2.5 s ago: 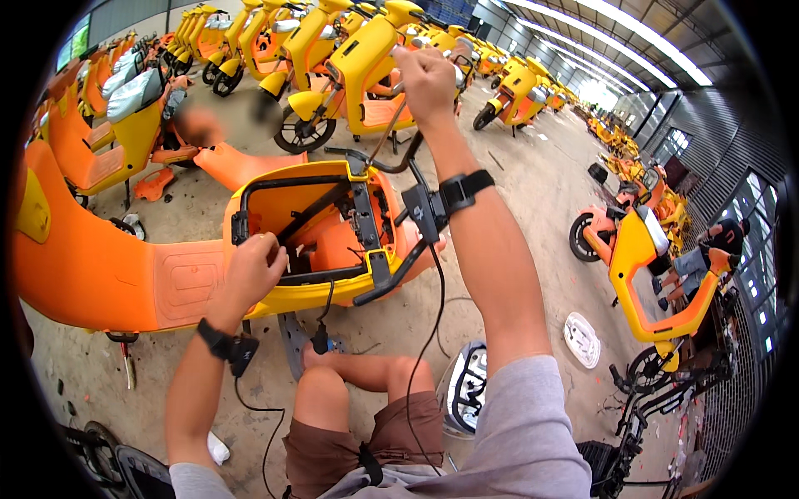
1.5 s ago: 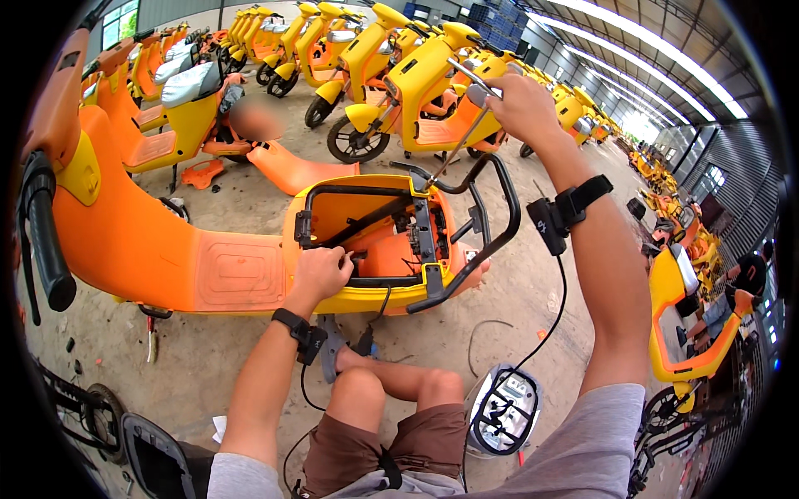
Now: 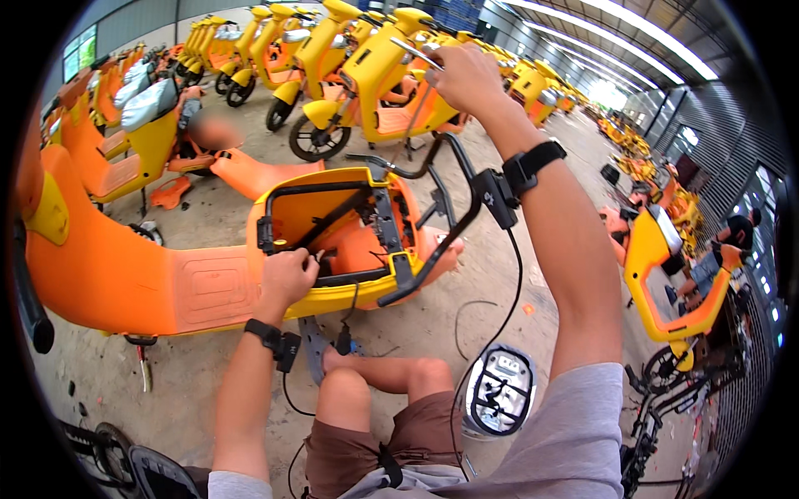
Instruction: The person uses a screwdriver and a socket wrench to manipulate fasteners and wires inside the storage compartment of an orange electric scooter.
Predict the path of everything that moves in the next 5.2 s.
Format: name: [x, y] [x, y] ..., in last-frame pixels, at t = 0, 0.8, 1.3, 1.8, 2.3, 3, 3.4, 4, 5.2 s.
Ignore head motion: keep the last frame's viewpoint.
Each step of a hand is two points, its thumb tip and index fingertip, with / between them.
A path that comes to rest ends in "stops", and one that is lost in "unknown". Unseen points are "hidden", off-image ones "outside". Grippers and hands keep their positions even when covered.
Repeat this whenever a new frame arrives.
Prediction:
right hand: [434, 72]/[434, 60] [434, 70]/[439, 75] [436, 77]/[438, 73] [426, 76]/[423, 61] [434, 77]/[438, 69] [412, 71]/[416, 53] [457, 86]/[432, 69] [442, 76]/[436, 55] [415, 65]/[423, 48]

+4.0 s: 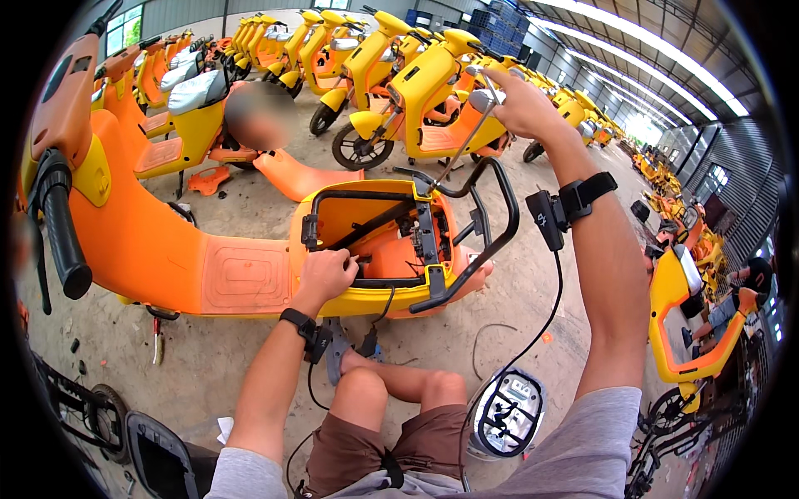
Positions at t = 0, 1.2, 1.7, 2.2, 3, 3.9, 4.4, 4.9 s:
metal T-handle socket wrench: [472, 133] [457, 139] [478, 145] [476, 142] [464, 140] [473, 137] [465, 148] [471, 140]
right hand: [492, 105]/[488, 85] [469, 92]/[476, 76] [497, 108]/[514, 94] [499, 97]/[496, 96] [493, 112]/[497, 113] [496, 120]/[485, 109] [498, 121]/[473, 113] [498, 109]/[495, 97]

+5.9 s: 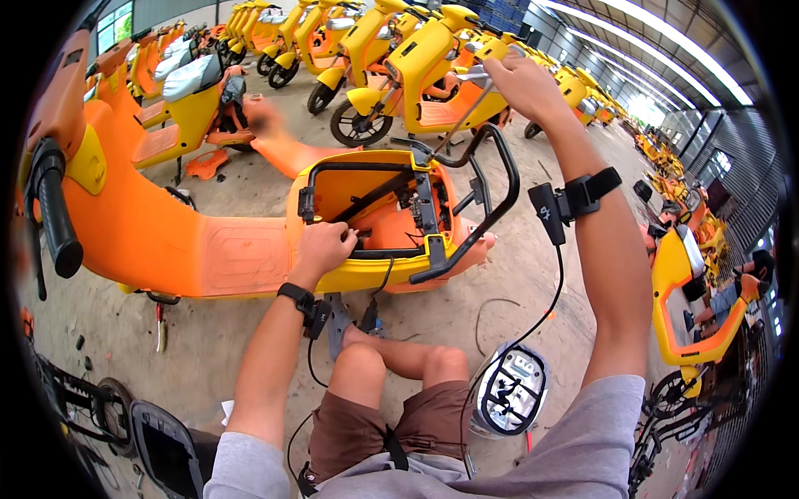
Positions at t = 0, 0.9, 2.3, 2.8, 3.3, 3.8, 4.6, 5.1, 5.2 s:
metal T-handle socket wrench: [469, 114] [578, 218] [469, 358] [446, 353] [458, 355] [467, 355] stops
left hand: [354, 231]/[344, 237] [346, 223]/[337, 228] [409, 168]/[407, 157] [411, 164]/[412, 160] [415, 164]/[412, 161] [417, 163]/[412, 160] [409, 162]/[413, 154] stops
right hand: [486, 71]/[490, 81] [659, 184]/[661, 165] [468, 363]/[474, 369] [452, 361]/[456, 365] [461, 362]/[464, 367] [466, 361]/[471, 368] stops

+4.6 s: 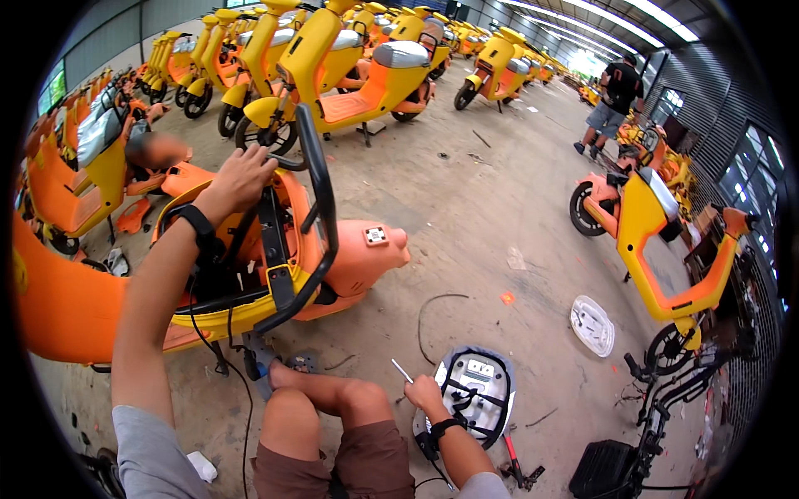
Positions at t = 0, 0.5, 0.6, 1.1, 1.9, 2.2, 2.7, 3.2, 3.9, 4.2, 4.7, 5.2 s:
metal T-handle socket wrench: [406, 375] [404, 375] [407, 375] [408, 377] [417, 375] [421, 374] [418, 375] [425, 373] [410, 373] [405, 371] [428, 359] [289, 165]
left hand: [263, 178]/[266, 168] [262, 173]/[261, 168] [265, 175]/[262, 170] [269, 174]/[260, 170] [272, 176]/[267, 169] [267, 181]/[271, 169] [268, 166]/[264, 160] [270, 263]/[278, 251] [211, 258]/[210, 257] [214, 259]/[208, 259] [223, 268]/[221, 261] [232, 274]/[232, 267]
right hand: [405, 382]/[415, 388] [406, 381]/[413, 387] [408, 382]/[415, 388] [408, 382]/[416, 387] [413, 380]/[425, 387] [419, 380]/[424, 388] [416, 378]/[423, 387] [421, 379]/[429, 387] [408, 379]/[419, 384] [406, 378]/[415, 381] [453, 345]/[458, 356] [417, 122]/[402, 142]

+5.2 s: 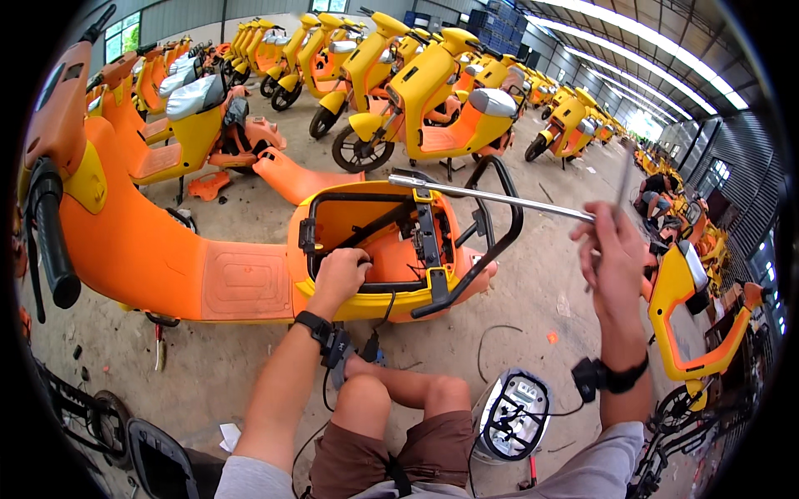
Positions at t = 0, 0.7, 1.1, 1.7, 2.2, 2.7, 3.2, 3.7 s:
metal T-handle socket wrench: [514, 201] [474, 157] [462, 154] [459, 148] [441, 153] [457, 141] [448, 138] [461, 142]
right hand: [603, 205]/[584, 209] [499, 127]/[503, 141] [482, 122]/[488, 131] [477, 104]/[485, 101] [454, 77]/[456, 86] [465, 83]/[466, 102] [458, 86]/[440, 81] [477, 96]/[490, 72]

